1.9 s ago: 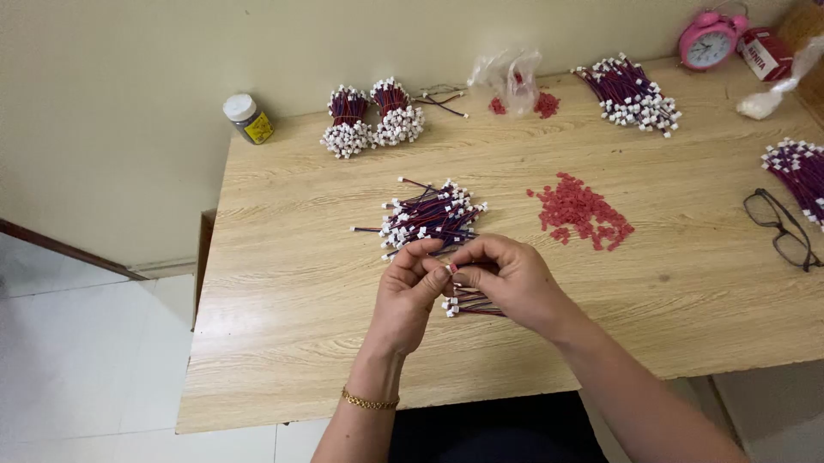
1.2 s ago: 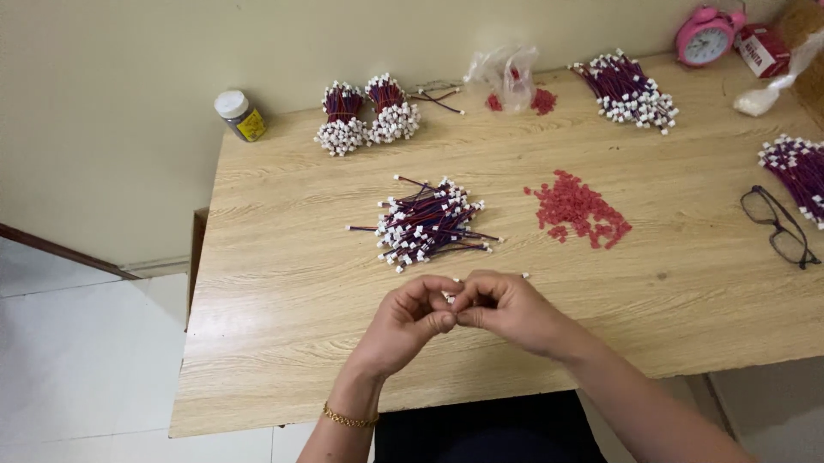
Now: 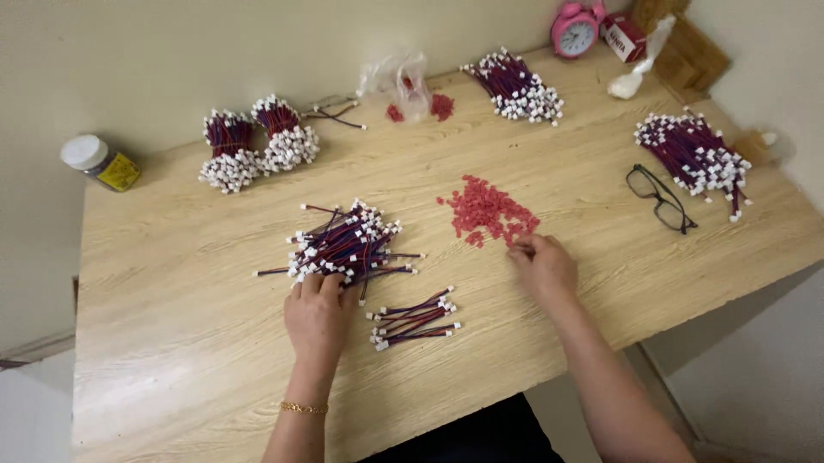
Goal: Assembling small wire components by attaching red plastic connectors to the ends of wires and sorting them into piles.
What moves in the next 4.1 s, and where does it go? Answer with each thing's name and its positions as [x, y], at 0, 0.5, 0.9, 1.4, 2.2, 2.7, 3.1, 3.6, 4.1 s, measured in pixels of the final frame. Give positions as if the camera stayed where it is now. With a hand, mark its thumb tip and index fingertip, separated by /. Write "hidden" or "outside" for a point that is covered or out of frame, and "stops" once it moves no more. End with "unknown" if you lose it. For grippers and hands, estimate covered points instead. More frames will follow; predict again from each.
red and blue wire with white plugs: hidden [376, 277] [373, 279] [347, 315] [373, 310] [387, 309] [386, 314] [396, 326] [415, 308]
small red plastic connector: hidden hidden [474, 254] [382, 291] [350, 317] [356, 329] [356, 331] hidden hidden
left hand: [352, 293]/[339, 283] [367, 301]/[352, 296] [339, 292]/[329, 280] [321, 300]/[319, 298] [348, 311]/[345, 303] [355, 318]/[349, 306] [356, 323]/[351, 315] [364, 342]/[352, 324] [342, 273]/[342, 267]
right hand: [511, 255]/[516, 245] [516, 246]/[523, 242] [476, 256]/[484, 246] [396, 310]/[384, 292] [351, 323]/[347, 315] [356, 330]/[351, 322] [357, 336]/[354, 324] [363, 356]/[359, 348] [374, 329]/[367, 326]

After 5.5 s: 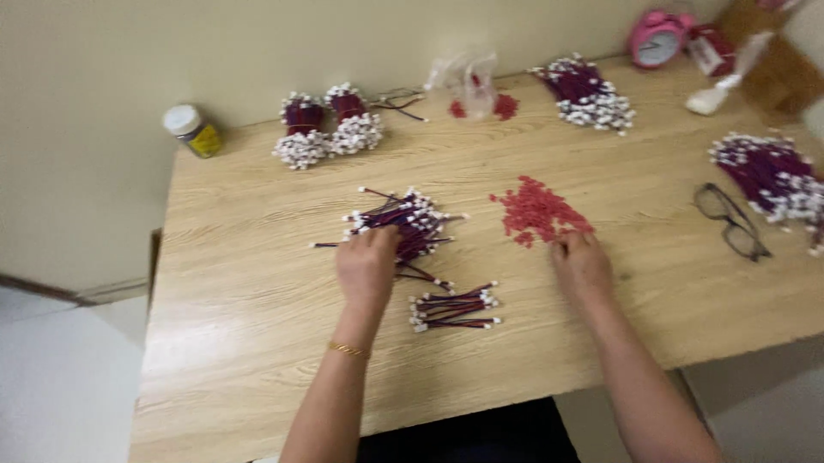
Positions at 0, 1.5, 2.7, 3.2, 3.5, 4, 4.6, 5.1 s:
red and blue wire with white plugs: [427, 225] [446, 280] [457, 300] [465, 288] [460, 291] hidden hidden hidden
red and blue wire with white plugs: hidden hidden hidden hidden [411, 250] [426, 256] [457, 261] [461, 271]
left hand: [396, 238]/[394, 232] [416, 283]/[404, 266] [427, 338]/[422, 306] [379, 261]/[383, 247] [380, 257]/[379, 251] [391, 281]/[390, 272] [411, 290]/[407, 275] [419, 298]/[416, 279]
right hand: [557, 243]/[564, 243] [422, 286]/[419, 276] [418, 336]/[418, 331] [442, 294]/[432, 290] [534, 257]/[539, 250] [539, 242]/[542, 243] [423, 295]/[418, 283] [418, 301]/[419, 292]

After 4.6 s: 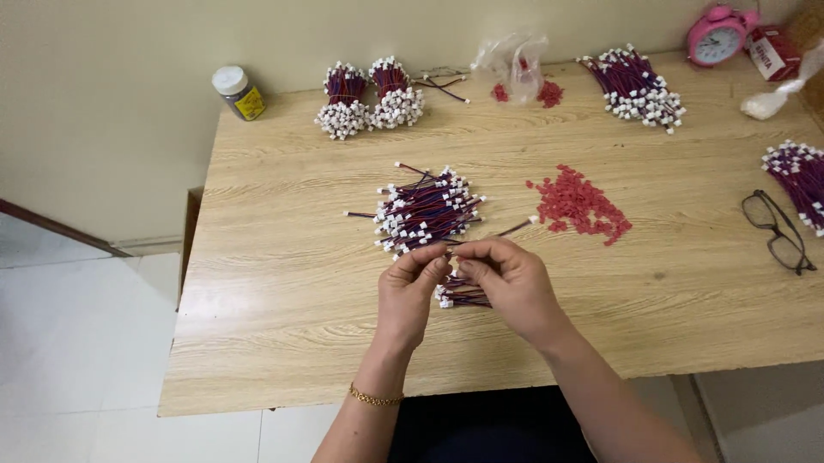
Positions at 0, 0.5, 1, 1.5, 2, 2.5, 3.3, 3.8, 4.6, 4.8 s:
red and blue wire with white plugs: [494, 237] [499, 245] [491, 256] [489, 261] [489, 273] [486, 270] [491, 273] hidden hidden hidden
red and blue wire with white plugs: hidden hidden hidden hidden hidden hidden [442, 245] [454, 245] [486, 262] [488, 261]
small red plastic connector: hidden hidden hidden hidden hidden hidden [553, 218] [476, 249] [463, 261] [465, 261]
left hand: [445, 261]/[442, 246] [454, 269]/[452, 250] [454, 271]/[450, 246] [459, 273]/[459, 248] [460, 290]/[462, 257] [446, 280]/[447, 267] [418, 260]/[413, 251] [435, 246]/[431, 237] [454, 260]/[449, 247] [456, 263]/[451, 248]
right hand: [460, 264]/[457, 252] [457, 266]/[459, 259] [463, 269]/[460, 261] [464, 269]/[460, 260] [456, 288]/[457, 280] [546, 233]/[542, 221] [558, 224]/[556, 217] [476, 262]/[477, 244] [461, 260]/[458, 250] [461, 262]/[458, 253]

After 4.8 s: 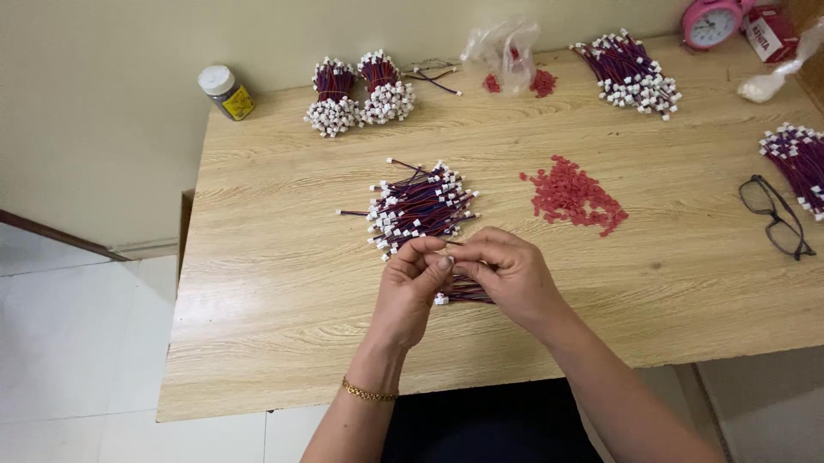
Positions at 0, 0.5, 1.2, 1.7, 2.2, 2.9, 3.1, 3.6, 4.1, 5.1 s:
red and blue wire with white plugs: [479, 258] [489, 273] [482, 267] hidden hidden hidden hidden hidden hidden hidden
red and blue wire with white plugs: hidden hidden hidden hidden hidden [436, 198] [458, 204] [490, 251] [484, 269] [491, 284]
small red plastic connector: hidden hidden hidden hidden hidden [535, 224] [507, 232] [469, 258] [454, 267] hidden
left hand: [447, 260]/[441, 245] [459, 293]/[456, 271] [412, 260]/[410, 249] [423, 243]/[417, 230] [425, 231]/[418, 219] [415, 215]/[412, 212] [419, 227]/[421, 225] [442, 255]/[438, 240] [448, 265]/[444, 250] [455, 303]/[459, 278]
right hand: [450, 261]/[447, 252] [452, 295]/[452, 286] [543, 220]/[552, 219] [549, 221]/[559, 220] [558, 214]/[564, 222] [536, 232]/[534, 221] [514, 234]/[506, 232] [468, 267]/[471, 252] [457, 270]/[451, 261] [452, 301]/[453, 293]

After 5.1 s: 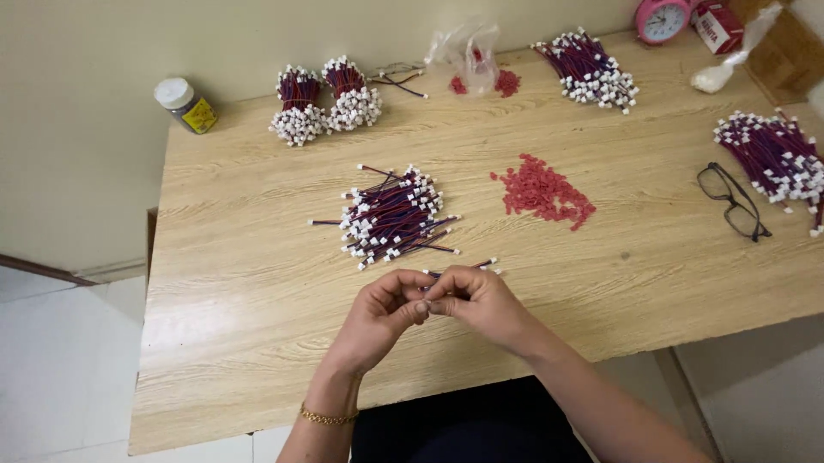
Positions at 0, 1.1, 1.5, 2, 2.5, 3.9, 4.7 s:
small bunch of red and blue wires: hidden [464, 282] [452, 283] [398, 320] [219, 325] stops
red and blue wire with white plugs: [463, 286] [474, 259] hidden hidden hidden hidden hidden
left hand: [430, 307]/[432, 282] [452, 259]/[443, 257] [436, 279]/[429, 264] [392, 323]/[390, 321] [299, 295]/[283, 277] [412, 289]/[410, 277] [410, 295]/[404, 281]
right hand: [426, 306]/[427, 298] [515, 206]/[521, 209] [523, 211]/[526, 211] [527, 218]/[529, 217] [522, 221]/[519, 213] [411, 287]/[410, 277] [413, 297]/[409, 286]

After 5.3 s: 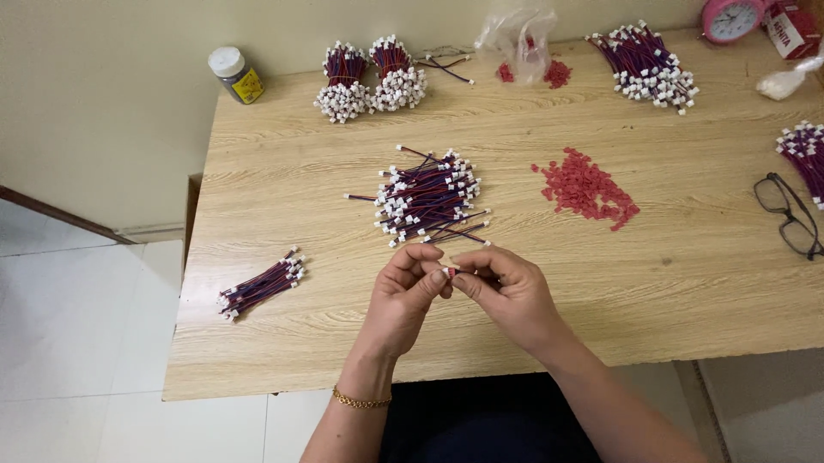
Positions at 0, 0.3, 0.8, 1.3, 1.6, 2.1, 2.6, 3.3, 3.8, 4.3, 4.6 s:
red and blue wire with white plugs: [479, 271] [483, 274] [486, 287] [453, 279] [455, 281] [455, 281] [455, 281] hidden hidden hidden hidden
red and blue wire with white plugs: hidden hidden hidden [455, 231] [454, 232] [454, 231] [460, 227] [482, 261] [483, 266] [486, 278] [474, 284]
small red plastic connector: hidden hidden hidden hidden hidden hidden [469, 251] [454, 265] [454, 266] hidden hidden
left hand: [442, 272]/[437, 254] [446, 272]/[443, 258] [458, 296]/[461, 279] [419, 283]/[418, 276] [428, 245]/[423, 234] [426, 252]/[422, 244] [427, 252]/[425, 238] [446, 264]/[443, 255] [446, 264]/[440, 258] [454, 286]/[446, 273] [445, 291]/[439, 282]
right hand: [453, 280]/[452, 264] [452, 274]/[450, 265] [456, 297]/[459, 292] [554, 217]/[557, 206] [557, 211]/[561, 207] [534, 226]/[544, 211] [471, 252]/[474, 245] [450, 267]/[452, 260] [450, 270]/[450, 257] [459, 288]/[456, 280] [442, 291]/[444, 284]

